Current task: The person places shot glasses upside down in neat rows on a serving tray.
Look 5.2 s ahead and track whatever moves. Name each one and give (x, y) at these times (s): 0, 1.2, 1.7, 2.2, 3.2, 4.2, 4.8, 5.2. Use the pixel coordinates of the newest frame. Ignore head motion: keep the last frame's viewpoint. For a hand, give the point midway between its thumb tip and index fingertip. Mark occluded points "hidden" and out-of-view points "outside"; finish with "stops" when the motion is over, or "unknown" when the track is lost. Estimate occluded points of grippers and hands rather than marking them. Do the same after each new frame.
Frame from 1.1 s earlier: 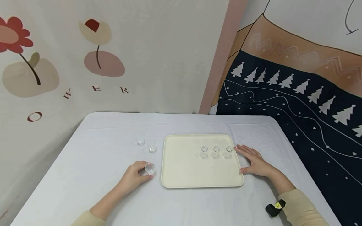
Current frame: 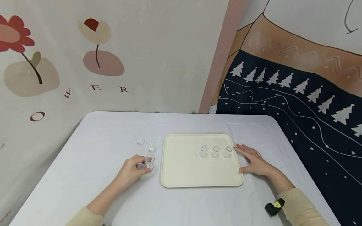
clear shot glass: (150, 161) (167, 148) (179, 153) (188, 151) (192, 151) stops
left hand: (147, 166) (161, 151) (174, 147) (185, 146) (190, 149) (169, 148) (150, 143) (147, 143)

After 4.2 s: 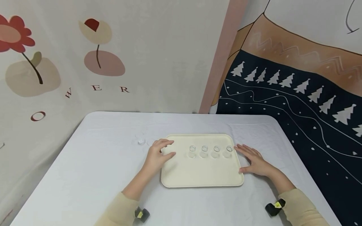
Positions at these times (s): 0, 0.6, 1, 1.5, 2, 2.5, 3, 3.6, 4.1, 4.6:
clear shot glass: (151, 146) (151, 146) (151, 146) (152, 145) (151, 145) (151, 145) (153, 145) (161, 148) (166, 143) (173, 145)
left hand: (169, 148) (150, 143) (147, 143) (148, 146) (147, 148) (148, 150) (149, 149) (155, 149) (162, 145) (167, 144)

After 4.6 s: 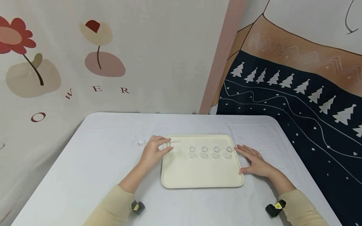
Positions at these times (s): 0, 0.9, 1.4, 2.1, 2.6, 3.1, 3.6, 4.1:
clear shot glass: (173, 145) (181, 151) stops
left hand: (167, 144) (177, 148) (178, 149) (157, 144) (139, 138) (132, 135) (134, 138) (135, 141)

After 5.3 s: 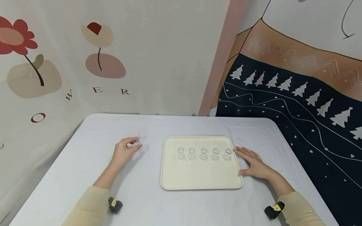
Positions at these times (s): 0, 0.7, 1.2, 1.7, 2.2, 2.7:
clear shot glass: (140, 141) (145, 142) (156, 143) (164, 147) (169, 152) (170, 154)
left hand: (135, 142) (140, 142) (150, 141) (159, 143) (165, 147) (167, 150)

